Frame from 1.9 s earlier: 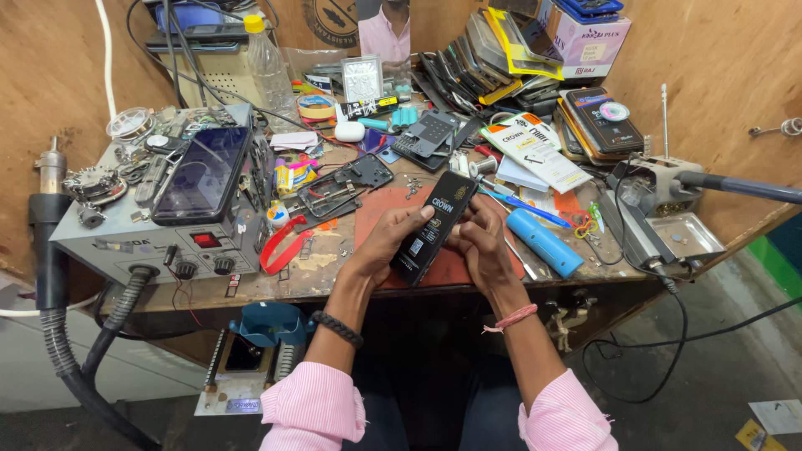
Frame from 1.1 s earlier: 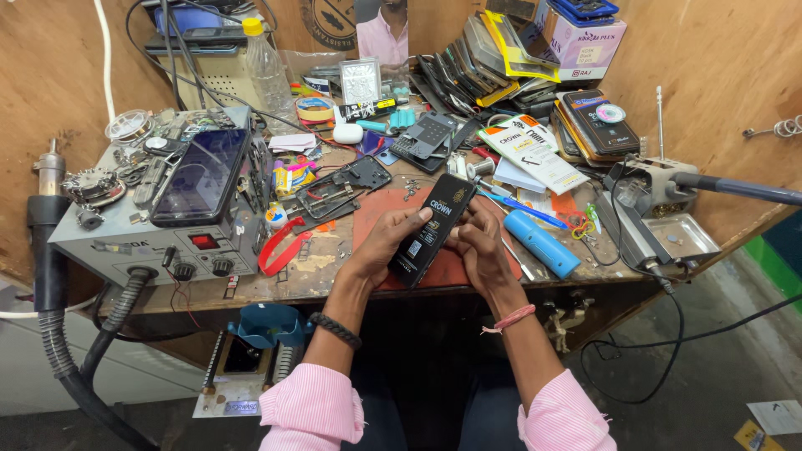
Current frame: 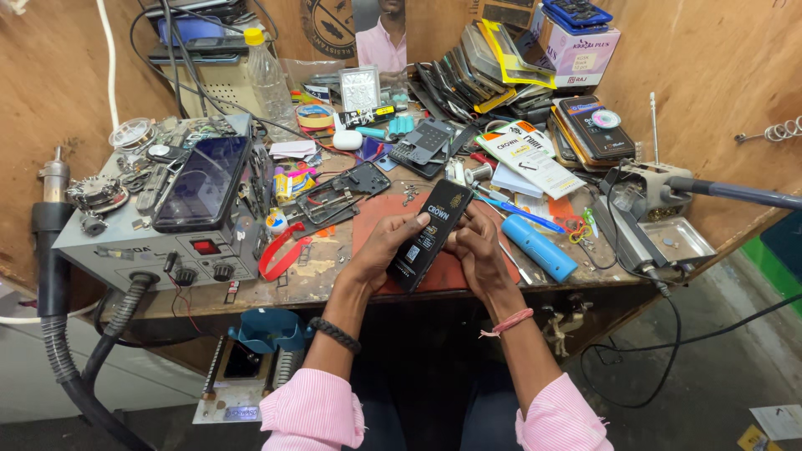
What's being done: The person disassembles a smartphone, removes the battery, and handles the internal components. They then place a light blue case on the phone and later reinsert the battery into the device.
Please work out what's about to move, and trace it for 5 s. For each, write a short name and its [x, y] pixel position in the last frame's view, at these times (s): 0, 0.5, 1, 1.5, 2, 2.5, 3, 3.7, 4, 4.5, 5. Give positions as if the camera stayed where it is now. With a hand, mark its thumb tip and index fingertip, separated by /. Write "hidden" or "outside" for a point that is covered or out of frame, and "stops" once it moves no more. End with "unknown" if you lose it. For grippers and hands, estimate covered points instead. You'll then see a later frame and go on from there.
black smartphone with Crown screen film and open back: [430, 234] [430, 235] [430, 234] [430, 234] [430, 233] [425, 227] [410, 212] [414, 233] [413, 239] stops
left hand: [425, 216]/[437, 232] [424, 215]/[437, 232] [424, 215]/[436, 231] [424, 216]/[436, 233] [423, 215]/[438, 229] [416, 209]/[431, 212] [424, 186]/[421, 188] [427, 203]/[431, 210] [428, 210]/[433, 218] [433, 211]/[438, 216] [436, 212]/[442, 217]
right hand: [457, 233]/[441, 201] [458, 233]/[440, 208] [457, 231]/[439, 205] [457, 229]/[438, 203] [457, 229]/[438, 204] [454, 222]/[435, 197] [434, 222]/[431, 212] [458, 218]/[440, 192] [450, 233]/[431, 200] stops

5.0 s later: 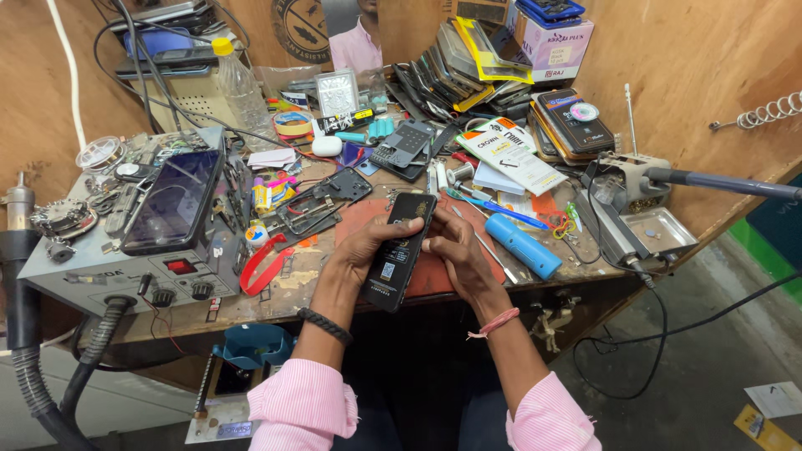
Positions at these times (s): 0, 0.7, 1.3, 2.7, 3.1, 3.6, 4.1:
right hand: [430, 245]/[411, 210] [430, 238]/[411, 209] [429, 239]/[412, 210] [430, 238]/[412, 208] [429, 237]/[411, 208] [430, 237]/[413, 209] [432, 229]/[411, 205]

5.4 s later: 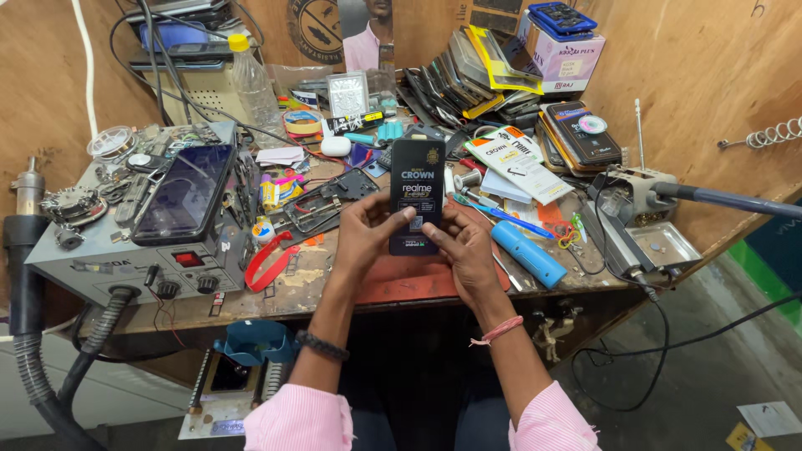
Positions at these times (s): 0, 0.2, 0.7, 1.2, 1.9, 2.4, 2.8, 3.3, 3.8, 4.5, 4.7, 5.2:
black smartphone with Crown screen film and open back: [416, 198] [412, 198] [425, 211] [428, 227] [422, 235] [417, 241] [414, 238] [408, 232] stops
left hand: [411, 211]/[408, 192] [408, 210]/[401, 197] [430, 237]/[422, 220] [412, 213]/[395, 190] [387, 201]/[407, 209] [410, 182]/[402, 206] [403, 181]/[401, 202] [393, 210]/[394, 205] stops
right hand: [427, 228]/[428, 216] [425, 228]/[427, 206] [436, 221]/[423, 216] [449, 222]/[431, 211] [442, 226]/[426, 213] [425, 231]/[415, 227] [422, 237]/[413, 220] [419, 236]/[437, 201] [420, 233]/[431, 217] [420, 234]/[433, 207] [421, 236]/[437, 204] [421, 234]/[432, 211]

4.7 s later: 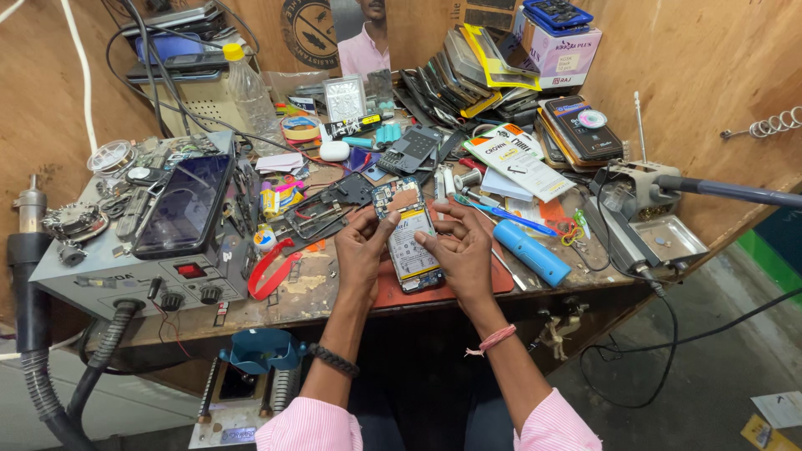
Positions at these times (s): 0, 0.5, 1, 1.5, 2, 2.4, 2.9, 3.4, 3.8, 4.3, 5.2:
black smartphone with Crown screen film and open back: [409, 234] [408, 234] [408, 234] [410, 228] [416, 215] [415, 217] [414, 219] [413, 218] [414, 219] [413, 218] [467, 135]
left hand: [393, 216]/[394, 209] [394, 216]/[395, 209] [402, 223]/[396, 210] [400, 217]/[397, 206] [414, 210]/[380, 164] [424, 205]/[389, 163] [419, 206]/[391, 158] [419, 209]/[352, 160] [421, 211]/[363, 158] [394, 202]/[362, 168] [392, 225]/[362, 201]
right hand: [420, 239]/[436, 207] [420, 237]/[431, 214] [420, 238]/[436, 210] [419, 239]/[432, 213] [416, 237]/[426, 224] [415, 240]/[424, 228] [414, 242]/[426, 229] [414, 241]/[425, 227] [414, 241]/[426, 225] [415, 240]/[425, 229] [479, 165]/[489, 161]

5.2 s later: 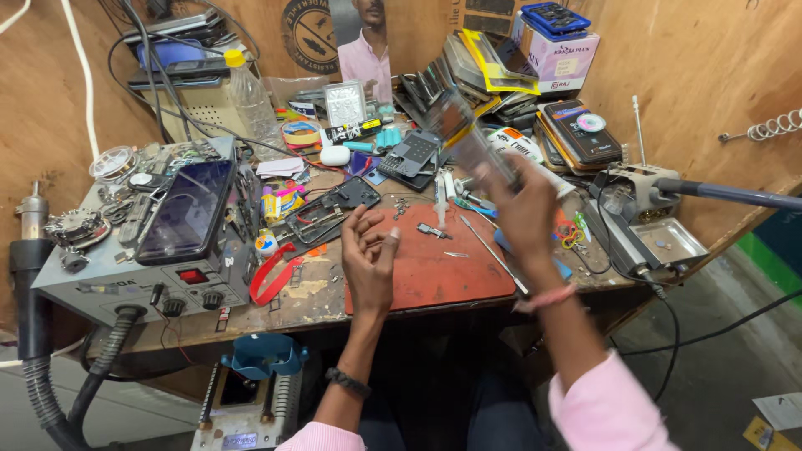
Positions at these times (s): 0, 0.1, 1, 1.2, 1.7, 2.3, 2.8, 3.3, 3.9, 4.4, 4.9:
black smartphone with Crown screen film and open back: [469, 142] [500, 128] [506, 171] [506, 172] [508, 173] [507, 174] [509, 180] stops
left hand: [394, 231]/[365, 207] [396, 231]/[368, 207] [401, 234]/[376, 208] [401, 234]/[377, 209] [401, 235]/[381, 211] [401, 236]/[381, 213] [399, 237]/[382, 214] [426, 300]/[416, 301] [274, 414]/[247, 400] [268, 375]/[232, 358] [263, 356]/[244, 350]
right hand: [481, 171]/[491, 167] [510, 142]/[520, 127] [525, 201]/[516, 177] [522, 204]/[521, 173] [517, 205]/[534, 164] [510, 210]/[528, 180] [507, 210]/[526, 180] [450, 260]/[437, 262] [456, 273]/[448, 282] stops

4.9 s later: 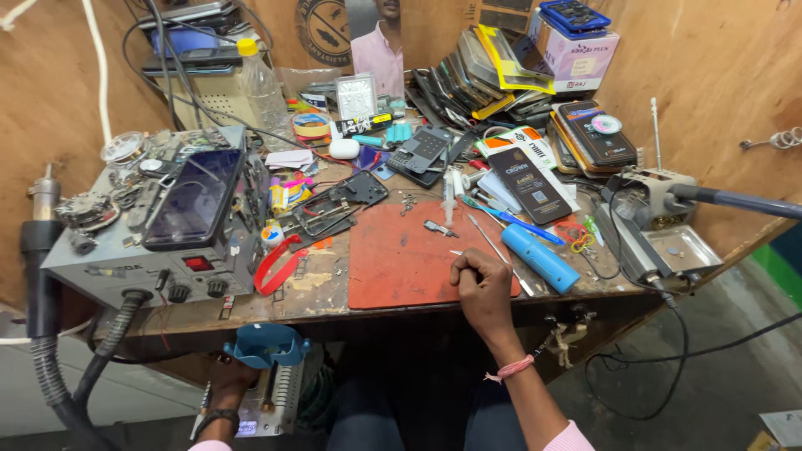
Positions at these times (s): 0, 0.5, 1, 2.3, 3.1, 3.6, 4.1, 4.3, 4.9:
light blue and white smartphone: [238, 365] [236, 367] [224, 433] [359, 281] [349, 227] [341, 224] [377, 241] [379, 240] [380, 247]
left hand: [269, 344]/[251, 337] [257, 377]/[243, 364] [230, 450]/[203, 447] [330, 267]/[395, 231] [371, 223]/[380, 204] [337, 223]/[362, 207] [390, 239]/[404, 224] [390, 239]/[403, 223] [396, 239]/[404, 227]
right hand: [468, 270]/[459, 278] [470, 271]/[458, 277] [471, 267]/[461, 277] [436, 286]/[416, 299] [454, 241]/[440, 246] [503, 191]/[502, 173] [467, 251]/[471, 251] [461, 255]/[474, 249] [454, 254]/[460, 253]

